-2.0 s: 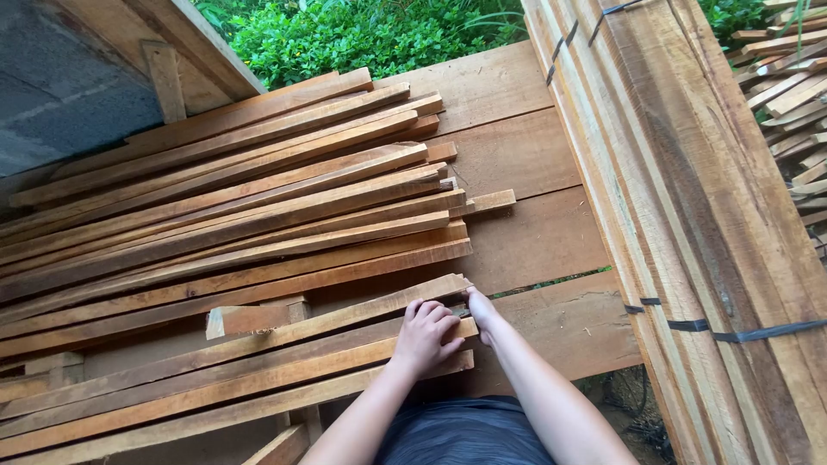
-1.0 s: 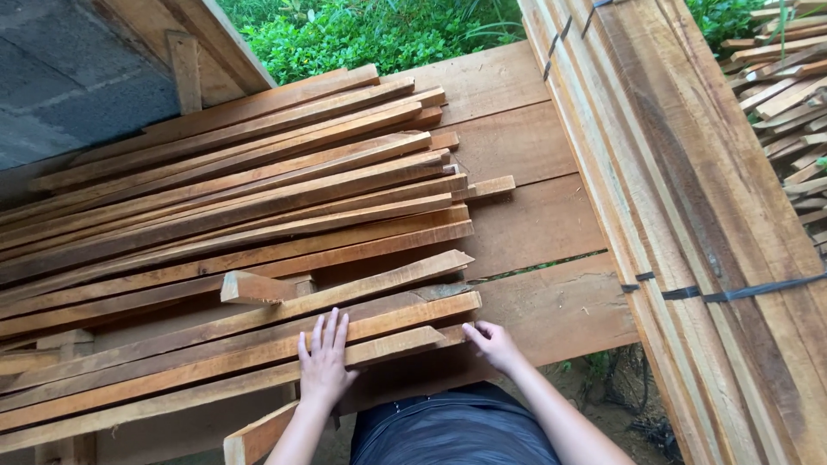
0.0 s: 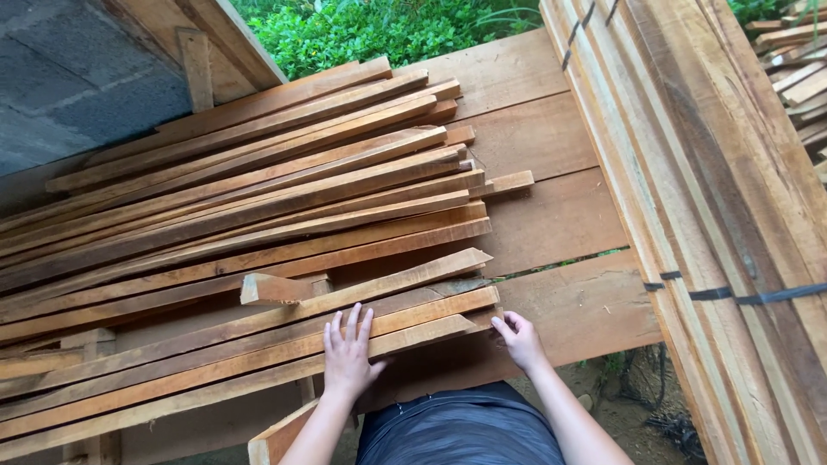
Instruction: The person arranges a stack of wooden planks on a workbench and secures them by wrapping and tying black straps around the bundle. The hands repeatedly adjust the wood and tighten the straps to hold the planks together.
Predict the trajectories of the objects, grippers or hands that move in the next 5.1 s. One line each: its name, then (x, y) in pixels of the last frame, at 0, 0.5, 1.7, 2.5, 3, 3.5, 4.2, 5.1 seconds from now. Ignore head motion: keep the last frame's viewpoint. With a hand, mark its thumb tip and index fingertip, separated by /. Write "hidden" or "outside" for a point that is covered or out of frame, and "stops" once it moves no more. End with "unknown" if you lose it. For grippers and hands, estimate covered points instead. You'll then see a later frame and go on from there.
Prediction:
bundle of wooden planks: (252, 353) (251, 351) (253, 350) (236, 366) (224, 370) (203, 380) (211, 382) (207, 388)
left hand: (387, 364)/(369, 308) (396, 352)/(386, 333) (403, 289)/(388, 289) (385, 296)/(373, 276) (246, 405)/(215, 361) (211, 421)/(193, 364) (215, 426)/(204, 368) (198, 436)/(192, 380)
right hand: (494, 319)/(492, 322) (487, 267)/(474, 271) (475, 258)/(468, 251) (414, 283)/(417, 268) (284, 336)/(300, 310) (227, 419)/(220, 348) (183, 359)/(242, 343) (241, 422)/(223, 361)

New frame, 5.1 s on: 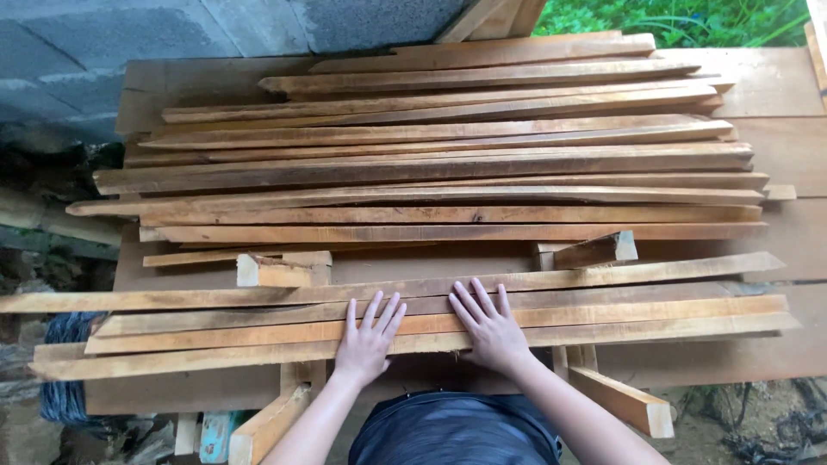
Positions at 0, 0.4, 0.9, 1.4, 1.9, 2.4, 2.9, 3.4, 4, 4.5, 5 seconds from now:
bundle of wooden planks: (416, 316) (415, 305) (414, 305) (406, 320) (427, 324) (416, 302) (405, 302) (401, 315) (417, 323) (422, 320) (425, 317)
left hand: (389, 362)/(401, 304) (392, 349)/(404, 295) (404, 347)/(394, 348) (393, 333)/(401, 329) (386, 337)/(395, 335) (389, 358)/(389, 355) (208, 395)/(243, 373) (205, 361)/(226, 334) (198, 362)/(225, 335) (156, 379)/(185, 348) (157, 375)/(193, 346)
right hand: (460, 358)/(453, 294) (456, 351)/(452, 286) (434, 293)/(460, 278) (433, 302)/(441, 281) (426, 306)/(434, 292) (404, 285)/(399, 264) (242, 343)/(240, 297) (200, 306)/(252, 284) (176, 311)/(224, 297) (167, 317)/(201, 290) (145, 306)/(200, 299)

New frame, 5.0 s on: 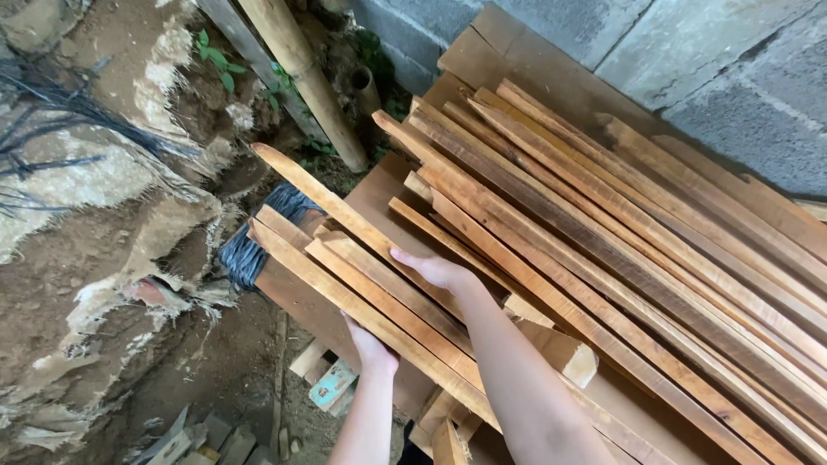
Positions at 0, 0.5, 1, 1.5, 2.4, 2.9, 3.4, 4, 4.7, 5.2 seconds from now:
bundle of wooden planks: (523, 400) (518, 388) (536, 364) (536, 364) (536, 353) (530, 351) (534, 357) (536, 352) (526, 372) (516, 391)
left hand: (340, 312)/(366, 297) (383, 324)/(406, 309) (392, 323)/(376, 325) outside/(670, 452) outside/(664, 438) outside/(663, 439) outside/(665, 440) outside/(669, 436) (578, 452)/(637, 430) (663, 449)/(653, 413)
right hand: (389, 253)/(406, 263) (433, 281)/(465, 283) (468, 341)/(486, 301) outside/(676, 456) outside outside outside/(594, 462) outside (690, 448)/(692, 434) (632, 403)/(616, 406)

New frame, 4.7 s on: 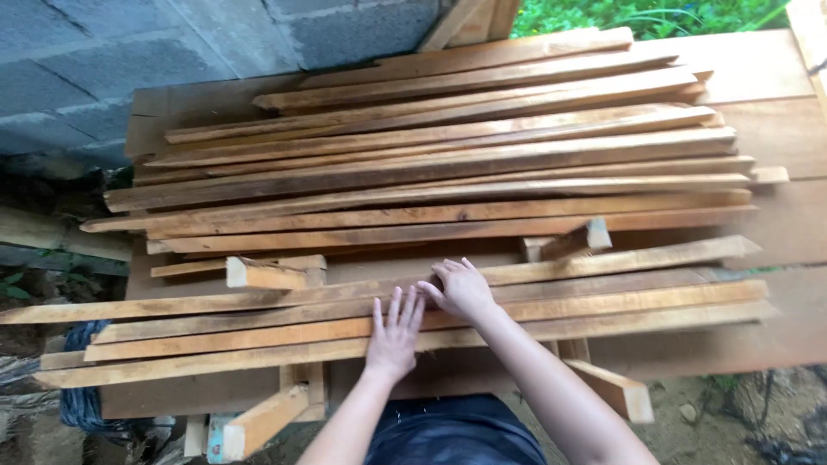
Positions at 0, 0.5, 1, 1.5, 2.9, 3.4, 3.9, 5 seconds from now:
bundle of wooden planks: (420, 314) (425, 334) (424, 343) (430, 363) (445, 352) (455, 348) (448, 351) (441, 340)
left hand: (408, 347)/(420, 297) (415, 298)/(406, 279) (403, 283)/(389, 310) (406, 306)/(398, 315) (214, 392)/(248, 371) (233, 394)/(265, 367) (242, 392)/(271, 368) (216, 394)/(250, 375)
right hand: (419, 283)/(432, 271) (398, 284)/(425, 290) (407, 285)/(435, 292) (415, 303)/(440, 308) (218, 348)/(259, 320) (223, 314)/(266, 317) (216, 322)/(264, 319) (215, 346)/(259, 313)

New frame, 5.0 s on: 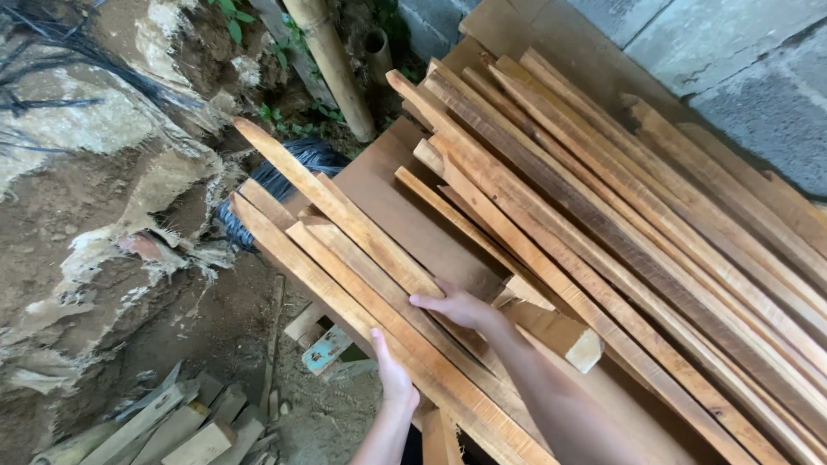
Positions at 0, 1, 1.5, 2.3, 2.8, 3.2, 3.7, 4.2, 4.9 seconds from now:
bundle of wooden planks: (517, 411) (556, 445) outside outside outside outside outside outside outside
left hand: (371, 332)/(389, 323) (394, 323)/(359, 305) outside outside outside outside outside/(616, 464) outside/(612, 460) outside/(617, 462)
right hand: (413, 298)/(440, 278) (477, 365)/(500, 327) outside outside outside outside outside/(621, 443) outside/(633, 448) outside/(649, 464)

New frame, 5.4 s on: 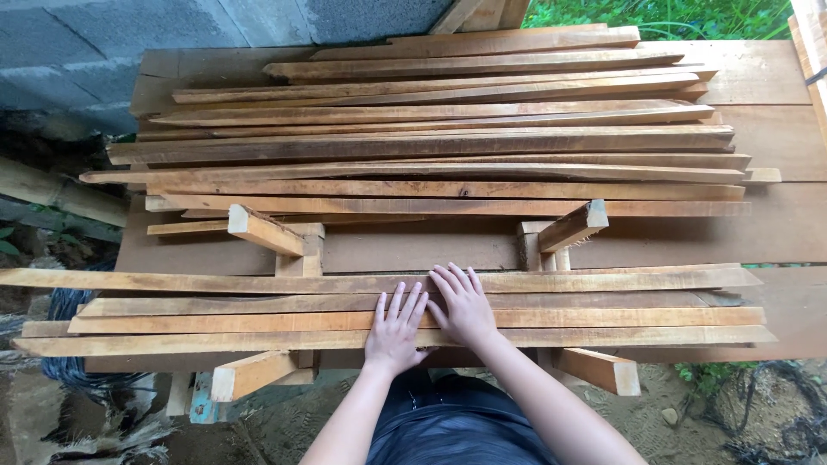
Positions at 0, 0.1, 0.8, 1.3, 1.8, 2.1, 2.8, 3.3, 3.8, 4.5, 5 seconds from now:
bundle of wooden planks: (416, 311) (418, 314) (418, 316) (420, 308) (409, 292) (405, 283) (376, 292) (316, 293) (299, 294) (291, 303) (291, 303)
left hand: (427, 355)/(424, 293) (426, 354)/(422, 294) (330, 319)/(324, 334) (337, 302)/(342, 310) (348, 308)/(343, 324) (372, 294)/(389, 319) (301, 346)/(298, 317) (230, 314)/(235, 335) (215, 313)/(249, 342) (226, 336)/(253, 334) (127, 396)/(128, 392)
right hand: (430, 302)/(435, 272) (435, 323)/(445, 284) (521, 320)/(504, 323) (525, 308)/(512, 307) (481, 325)/(475, 330) (438, 299)/(470, 262) (316, 292)/(317, 283) (228, 283)/(243, 246) (201, 290)/(256, 267) (188, 287)/(201, 257) (103, 395)/(114, 378)

